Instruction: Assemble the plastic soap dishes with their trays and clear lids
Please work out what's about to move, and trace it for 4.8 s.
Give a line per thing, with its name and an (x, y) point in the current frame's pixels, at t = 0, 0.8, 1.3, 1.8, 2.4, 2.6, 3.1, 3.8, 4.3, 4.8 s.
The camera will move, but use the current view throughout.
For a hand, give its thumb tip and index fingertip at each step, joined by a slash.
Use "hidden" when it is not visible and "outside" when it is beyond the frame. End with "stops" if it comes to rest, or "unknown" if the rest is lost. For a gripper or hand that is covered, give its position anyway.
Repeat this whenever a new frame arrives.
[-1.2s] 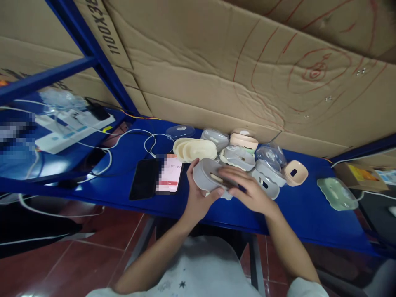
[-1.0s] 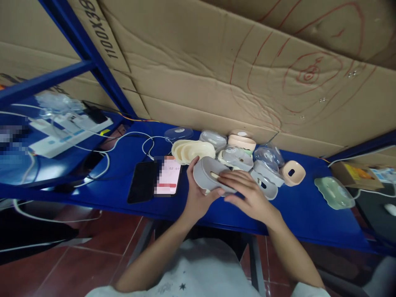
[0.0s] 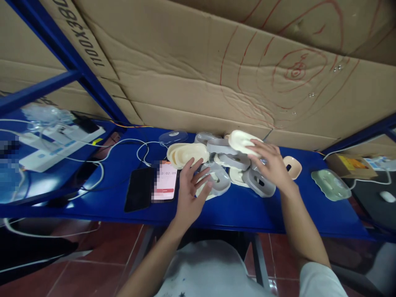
cream soap dish base: (245, 143) (253, 144) stops
green slotted soap tray: (330, 185) (326, 186) (246, 194) (213, 185) (222, 135) (226, 136) stops
cream soap dish base: hidden hidden hidden (209, 202) (197, 180) (198, 185) (235, 131) stops
clear plastic lid: (332, 182) (327, 184) (264, 182) stops
cream soap dish base: (209, 191) (209, 191) (209, 191) hidden hidden hidden (202, 191) (205, 207) (208, 217) (204, 219)
grey slotted soap tray: (217, 177) (217, 177) (217, 177) (217, 177) (217, 177) (217, 177) (217, 177) (222, 192) (208, 205) (204, 206)
left hand: (212, 183)/(196, 161) (251, 220)/(258, 216) (256, 214)/(233, 178) (220, 200)/(194, 170) (205, 187)/(179, 166) (201, 194)/(178, 174) (208, 208)/(210, 193) (198, 219)/(199, 214) (199, 221)/(203, 213) (194, 224)/(198, 217)
right hand: (247, 158)/(241, 151) (328, 191)/(333, 182) (266, 197)/(270, 184) (238, 168)/(232, 151) (224, 137)/(221, 133) (213, 183)/(203, 165) (241, 139)/(240, 125) (230, 210)/(224, 200) (214, 228)/(208, 218) (217, 191)/(213, 178)

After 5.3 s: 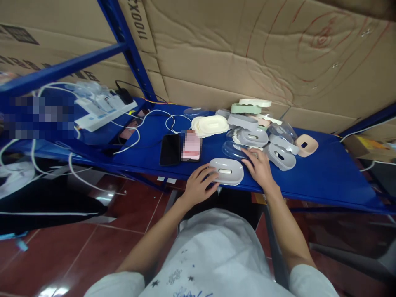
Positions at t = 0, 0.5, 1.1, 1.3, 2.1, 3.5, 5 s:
grey slotted soap tray: (225, 172) (225, 170) (224, 169) (225, 170) (317, 171) stops
clear plastic lid: (236, 150) (225, 166) (225, 166) (226, 166) (319, 168) stops
cream soap dish base: (212, 125) (212, 125) (212, 125) (212, 125) (213, 127) (230, 181) hidden
grey slotted soap tray: (280, 157) (280, 157) (280, 157) (280, 157) (280, 157) (230, 171) (228, 169)
clear plastic lid: hidden hidden hidden hidden hidden (239, 136) (230, 164)
left hand: (216, 182)/(219, 175) (218, 180)/(218, 166) (217, 179)/(218, 168) (217, 180)/(217, 166) (214, 140)/(214, 138) (222, 182)/(228, 175) (221, 179)/(224, 162)
right hand: (244, 160)/(242, 149) (233, 182)/(231, 167) (232, 181)/(232, 163) (235, 182)/(236, 165) (293, 170)/(303, 159) (240, 144)/(232, 137) (233, 182)/(238, 161)

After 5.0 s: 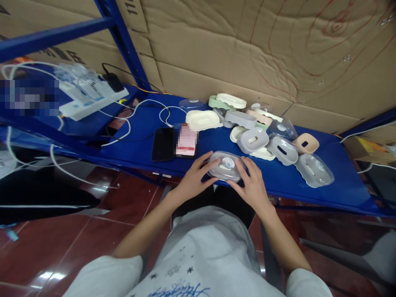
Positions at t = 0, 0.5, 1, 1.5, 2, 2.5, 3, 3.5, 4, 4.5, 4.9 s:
grey slotted soap tray: (225, 167) (224, 167) (365, 166) (344, 175) stops
clear plastic lid: (226, 164) (225, 164) (373, 165) (346, 173) stops
cream soap dish base: (203, 120) (203, 120) (203, 118) (221, 139) (214, 146) (225, 151) (248, 154) (238, 168) (233, 168) (225, 169) (223, 170)
grey slotted soap tray: (253, 140) (253, 140) (253, 140) (253, 140) (248, 151) (236, 152) (227, 152) (239, 155) (234, 159) (226, 159) (223, 160)
cream soap dish base: (238, 134) (238, 134) (238, 134) (238, 134) (238, 134) (238, 134) (238, 134) (238, 134) (238, 134) (245, 141) (248, 146)
left hand: (216, 178)/(220, 160) (216, 178)/(218, 159) (206, 138)/(209, 125) (214, 150)/(214, 147) (207, 162)/(207, 160) (223, 165)/(224, 159) (222, 165)/(226, 157) (222, 166)/(228, 161) (221, 170)/(223, 165) (214, 170)/(215, 164) (213, 170)/(211, 166)
right hand: (229, 181)/(236, 159) (229, 182)/(228, 163) (340, 173)/(374, 169) (339, 175)/(352, 165) (237, 160)/(232, 153) (241, 167)/(240, 151) (261, 169)/(259, 159) (245, 175)/(259, 153) (241, 175)/(237, 165) (247, 152)/(246, 145) (250, 159)/(247, 153)

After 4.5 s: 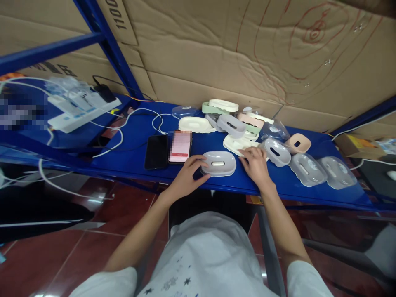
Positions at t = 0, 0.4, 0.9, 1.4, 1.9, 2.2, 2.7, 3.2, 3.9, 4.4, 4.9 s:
grey slotted soap tray: (231, 125) (231, 125) (231, 125) (229, 125) (235, 158) (248, 152) (237, 140) stops
clear plastic lid: hidden hidden hidden hidden hidden hidden (274, 150) (258, 153) (218, 171) (216, 172) (215, 170)
grey slotted soap tray: (218, 163) (217, 164) (212, 157) (215, 144) (215, 144) (215, 144) (216, 144) (213, 154) (217, 173) (216, 175) (215, 177)
cream soap dish base: (238, 144) (240, 149) (244, 166) (231, 172) (222, 172) (224, 172) (254, 172) stops
left hand: (208, 175)/(208, 169) (208, 175)/(205, 172) (206, 167)/(205, 164) (221, 182)/(225, 179) (214, 181)/(218, 169) (216, 181)/(218, 178) (219, 161)/(222, 151) (205, 167)/(208, 163) (206, 182)/(204, 166) (209, 186)/(211, 168) (199, 194)/(208, 176)
right hand: (241, 155)/(239, 148) (243, 162)/(241, 156) (245, 175)/(244, 175) (234, 138)/(236, 126) (243, 175)/(240, 165) (252, 167)/(250, 158) (268, 142)/(270, 132) (262, 166)/(262, 153) (228, 180)/(224, 171) (225, 185)/(220, 173) (225, 188)/(220, 180)

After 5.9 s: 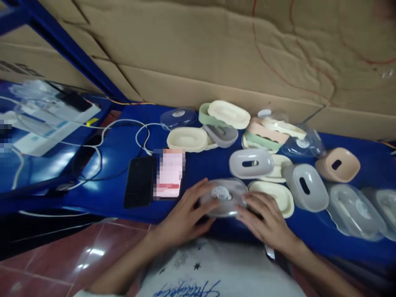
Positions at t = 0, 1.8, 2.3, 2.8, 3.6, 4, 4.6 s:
clear plastic lid: (304, 144) (304, 144) (304, 144) (304, 144) (304, 144) (304, 144) (274, 161)
clear plastic lid: (223, 196) (231, 218) (375, 154) (369, 160) stops
grey slotted soap tray: (223, 200) (231, 221) (371, 156) (367, 163) stops
cream soap dish base: (274, 198) (274, 198) (274, 198) (254, 204) (236, 205) stops
grey slotted soap tray: (306, 187) (306, 187) (306, 187) (305, 185) (241, 193) (234, 197) (234, 200)
left hand: (209, 217)/(222, 205) (214, 232)/(215, 202) (223, 224)/(232, 212) (241, 223)/(240, 212) (227, 210)/(226, 201) (226, 213)/(222, 201) (229, 210)/(228, 195)
right hand: (244, 216)/(233, 208) (246, 224)/(243, 214) (366, 154)/(388, 152) (295, 191)/(304, 188) (243, 211)/(230, 204) (269, 176)/(260, 167) (266, 127)/(267, 113)

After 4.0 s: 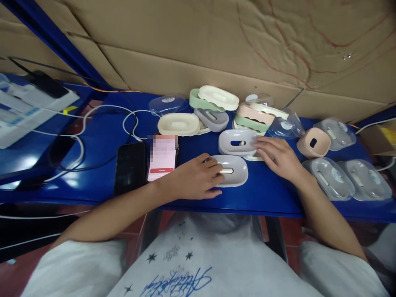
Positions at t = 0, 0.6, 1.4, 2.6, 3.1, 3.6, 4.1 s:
clear plastic lid: (286, 125) (264, 140) (230, 163) (229, 166) (276, 145) (372, 137) (360, 142)
grey slotted soap tray: (228, 171) (228, 173) (232, 171) (227, 175) (277, 155) (372, 140) (359, 146)
left hand: (221, 190)/(216, 180) (224, 187)/(222, 174) (223, 184)/(233, 157) (220, 187)/(232, 157) (231, 186)/(235, 140) (223, 176)/(236, 156) (226, 173)/(237, 156)
right hand: (259, 153)/(251, 147) (255, 109)/(255, 96) (244, 182)/(245, 170) (233, 188)/(226, 172) (277, 168)/(285, 140) (360, 138)/(382, 132) (366, 127)/(367, 123)

